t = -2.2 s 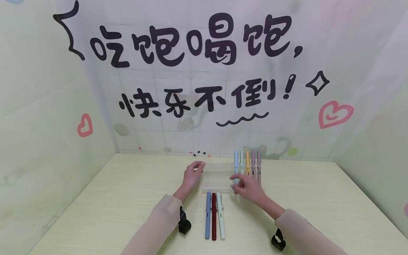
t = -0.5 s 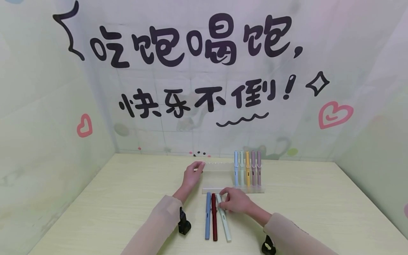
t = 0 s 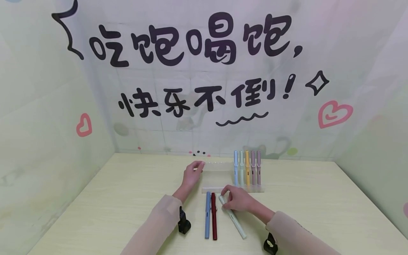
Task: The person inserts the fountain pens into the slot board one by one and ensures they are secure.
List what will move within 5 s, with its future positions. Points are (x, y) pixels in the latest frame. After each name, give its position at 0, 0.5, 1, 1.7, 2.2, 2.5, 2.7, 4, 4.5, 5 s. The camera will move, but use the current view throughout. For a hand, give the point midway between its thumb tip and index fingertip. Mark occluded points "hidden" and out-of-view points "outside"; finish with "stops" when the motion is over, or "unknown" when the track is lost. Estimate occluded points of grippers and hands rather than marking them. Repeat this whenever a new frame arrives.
pale mint fountain pen: (233, 217) (232, 217) (239, 216) (239, 214) (238, 210) (237, 207) (235, 204) (237, 182) (236, 175) (235, 170)
right hand: (217, 201) (217, 201) (220, 199) (220, 196) (219, 193) (219, 188) (219, 185) (226, 163) (227, 156) (227, 151)

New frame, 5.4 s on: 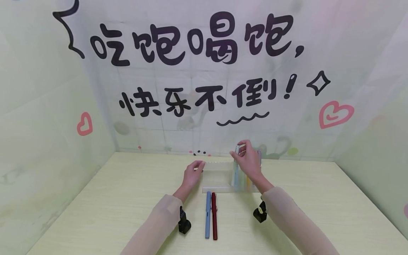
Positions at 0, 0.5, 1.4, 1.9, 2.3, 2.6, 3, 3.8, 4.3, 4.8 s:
right hand: (229, 148) (227, 149) (224, 155) (226, 155) (225, 155) (225, 155) (225, 154) (226, 154) (225, 160) (224, 167)

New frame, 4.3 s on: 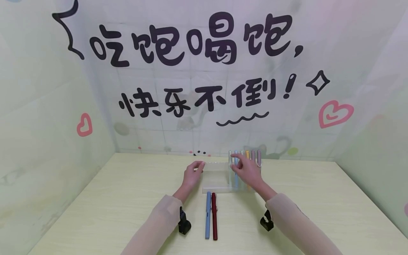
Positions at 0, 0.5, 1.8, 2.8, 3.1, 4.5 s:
dark red fountain pen: (214, 216) (214, 216) (214, 216) (214, 216) (216, 216) (228, 215)
right hand: (225, 160) (224, 168) (216, 190) (208, 198) (207, 199) (210, 203)

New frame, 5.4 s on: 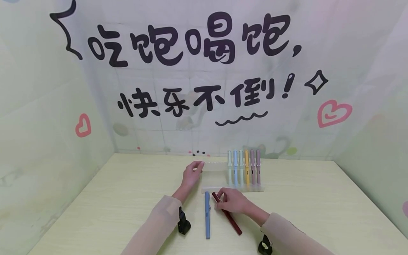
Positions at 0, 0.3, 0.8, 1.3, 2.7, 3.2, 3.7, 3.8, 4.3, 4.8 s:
dark red fountain pen: (227, 213) (227, 209) (225, 203) (224, 195) (228, 169) (227, 163) (226, 166) stops
right hand: (211, 202) (212, 196) (212, 190) (212, 181) (219, 156) (221, 152) (219, 156) stops

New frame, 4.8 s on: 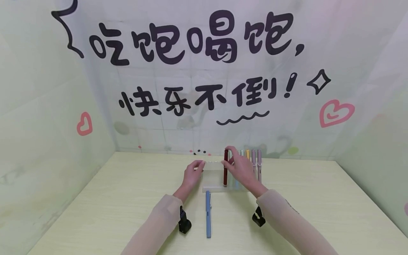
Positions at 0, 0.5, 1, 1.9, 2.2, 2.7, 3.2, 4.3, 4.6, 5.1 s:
slate blue fountain pen: (208, 214) (208, 214) (208, 214) (208, 214) (208, 214) (208, 214) (208, 214) (208, 214) (212, 216) (220, 218)
right hand: (218, 155) (218, 155) (219, 153) (219, 152) (219, 156) (216, 173) (212, 184) (201, 196) (204, 198) (206, 202)

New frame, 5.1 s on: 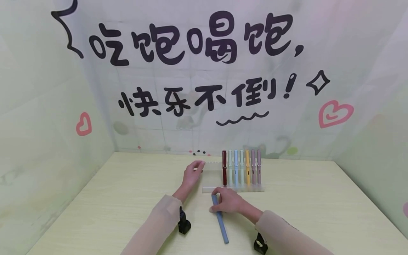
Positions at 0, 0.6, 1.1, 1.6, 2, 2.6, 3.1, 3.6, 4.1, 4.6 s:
slate blue fountain pen: (220, 219) (225, 216) (224, 209) (222, 200) (222, 191) (222, 177) (223, 168) (222, 165) (220, 166) (220, 167)
right hand: (206, 203) (208, 199) (209, 191) (210, 180) (211, 171) (213, 159) (214, 151) (214, 149) (212, 150) (211, 152)

